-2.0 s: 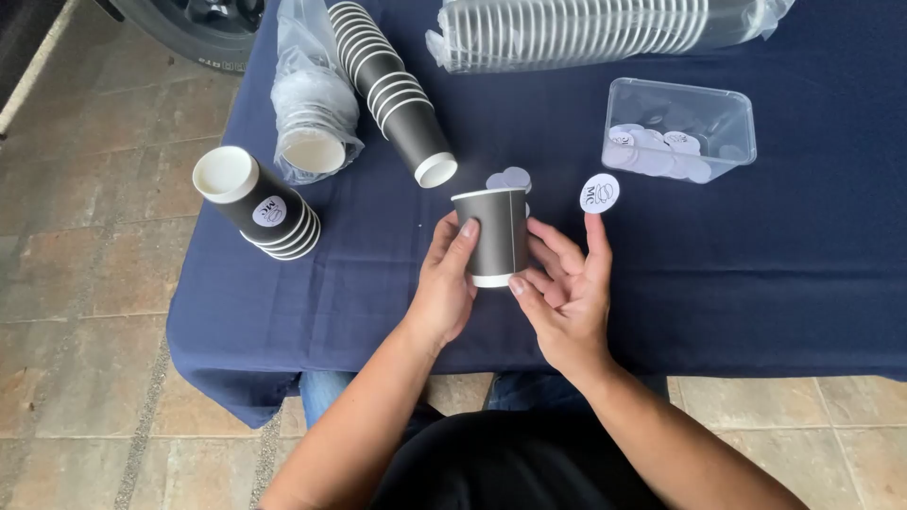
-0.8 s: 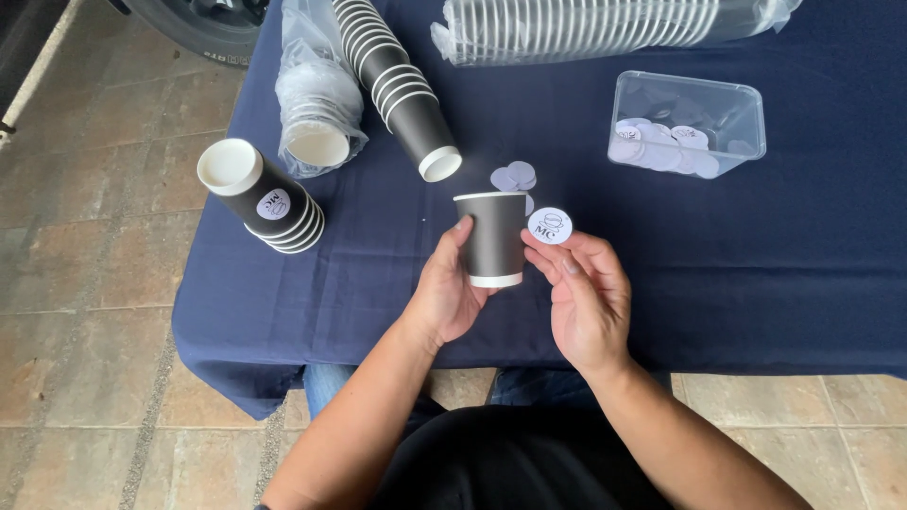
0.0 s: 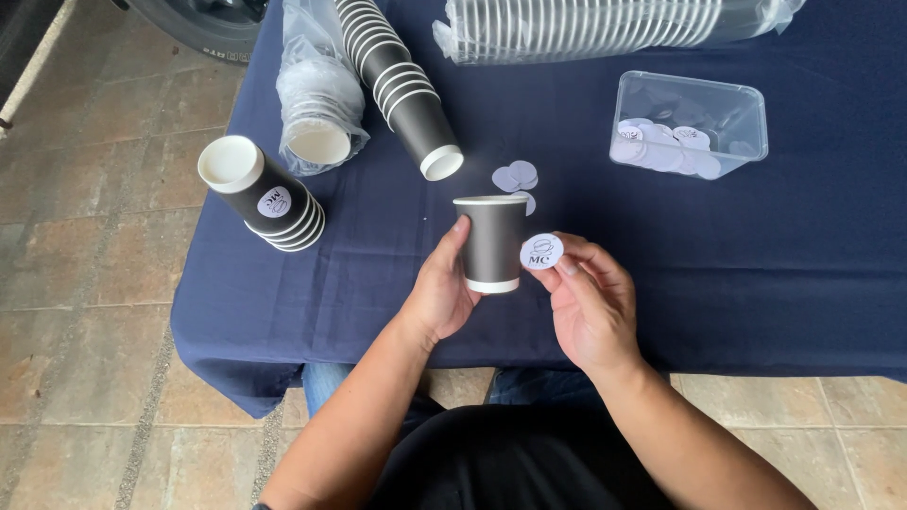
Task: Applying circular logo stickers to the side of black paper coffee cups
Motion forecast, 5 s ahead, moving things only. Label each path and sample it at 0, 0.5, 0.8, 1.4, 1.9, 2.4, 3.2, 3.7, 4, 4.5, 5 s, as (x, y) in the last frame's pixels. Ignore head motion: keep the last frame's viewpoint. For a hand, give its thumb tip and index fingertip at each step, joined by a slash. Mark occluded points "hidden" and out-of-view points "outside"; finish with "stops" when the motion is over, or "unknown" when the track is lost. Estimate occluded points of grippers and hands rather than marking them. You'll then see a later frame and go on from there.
round white logo sticker: (541, 252) (519, 262) (510, 260) (504, 255) (504, 255) (505, 255) (505, 256) (510, 252) (505, 256) (490, 250) (514, 262)
left hand: (465, 217)/(501, 228) (469, 217)/(511, 233) (468, 218)/(513, 231) (475, 224)/(504, 226) (498, 238)/(506, 226) (504, 239)/(507, 229) (504, 234)/(505, 230) (487, 231)/(506, 228) (482, 231)/(508, 228) (460, 225)/(497, 232) (493, 243)/(511, 239)
right hand: (566, 263)/(554, 253) (539, 264)/(531, 262) (527, 264)/(521, 267) (521, 263)/(516, 261) (519, 263)/(516, 260) (521, 260)/(518, 258) (515, 256)/(516, 255) (509, 243)/(538, 224) (513, 236)/(509, 207) (503, 254)/(504, 197) (518, 243)/(513, 216)

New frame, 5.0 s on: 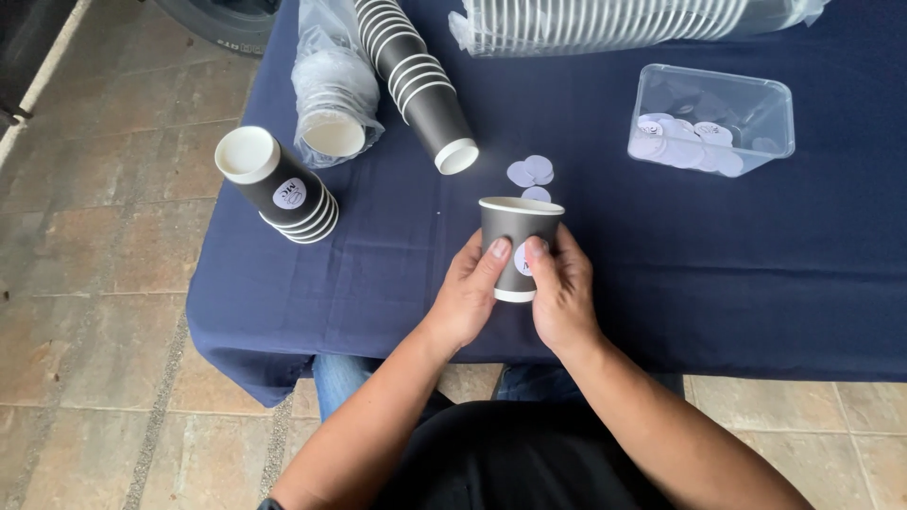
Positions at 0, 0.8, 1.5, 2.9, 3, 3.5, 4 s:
black paper cup: (519, 248) (152, 130) (254, 161) stops
round white logo sticker: (527, 258) hidden hidden (254, 191) stops
left hand: (507, 238)/(524, 235) (205, 149)/(86, 103) (288, 168)/(242, 101) (529, 250)/(536, 253) (525, 253)/(532, 257) (529, 262)/(534, 260) (534, 267)/(535, 263)
right hand: (532, 238)/(527, 212) (681, 149)/(665, 130) (641, 136)/(652, 129) (530, 255)/(536, 250) (530, 258)/(535, 252) (530, 261)/(529, 253) (530, 267)/(527, 258)

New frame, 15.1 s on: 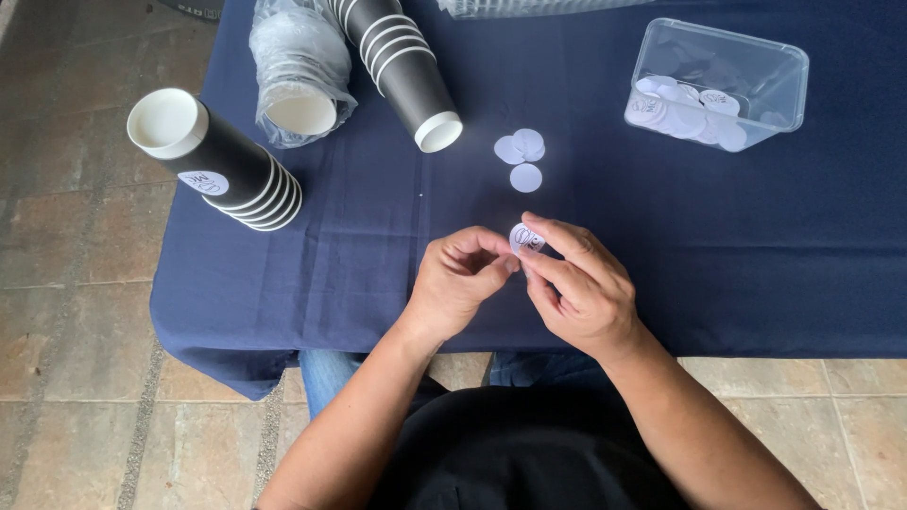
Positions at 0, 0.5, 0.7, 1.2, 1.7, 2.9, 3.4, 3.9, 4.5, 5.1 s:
round white logo sticker: (527, 238) (521, 242) (527, 236) (527, 236) (528, 236) (527, 245) (534, 250) (548, 238) stops
left hand: (520, 261)/(521, 254) (523, 260)/(526, 254) (522, 260)/(527, 250) (524, 260)/(527, 251) (526, 259)/(528, 250) (516, 263)/(519, 256) (527, 264)/(531, 259) (544, 260)/(550, 249) (546, 262)/(551, 252) (535, 255)/(540, 250)
right hand: (531, 254)/(518, 252) (522, 257)/(517, 251) (529, 253)/(522, 249) (531, 251)/(523, 249) (531, 252)/(523, 250) (527, 256)/(524, 247) (542, 248)/(532, 238) (554, 243)/(548, 221) (551, 251)/(543, 228) (541, 250)/(544, 227)

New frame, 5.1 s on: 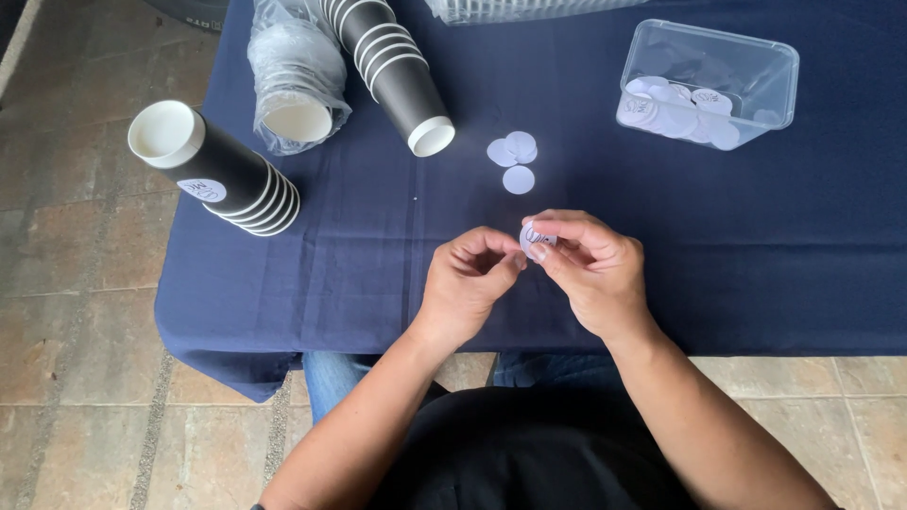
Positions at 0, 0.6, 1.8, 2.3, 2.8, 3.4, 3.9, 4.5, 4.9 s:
round white logo sticker: (537, 241) (530, 236) (590, 202) (548, 212) (532, 226) (495, 56) (491, 62) (619, 150) (580, 207)
black paper cup: (415, 108) (415, 108) (415, 108) (415, 108) (415, 108) (415, 108) (428, 126) (525, 182) (485, 209)
left hand: (525, 256)/(529, 251) (529, 255)/(532, 253) (502, 169)/(517, 162) (551, 222)/(554, 221) (509, 228)/(517, 223) (415, 64)/(413, 40) (419, 65)/(411, 38) (508, 193)/(494, 177) (480, 184)/(480, 185)
right hand: (530, 251)/(533, 228) (530, 248)/(534, 236) (605, 208)/(600, 206) (551, 226)/(556, 215) (545, 232)/(549, 224) (419, 156)/(495, 78) (423, 157)/(493, 79) (520, 234)/(617, 168) (519, 283)/(584, 217)

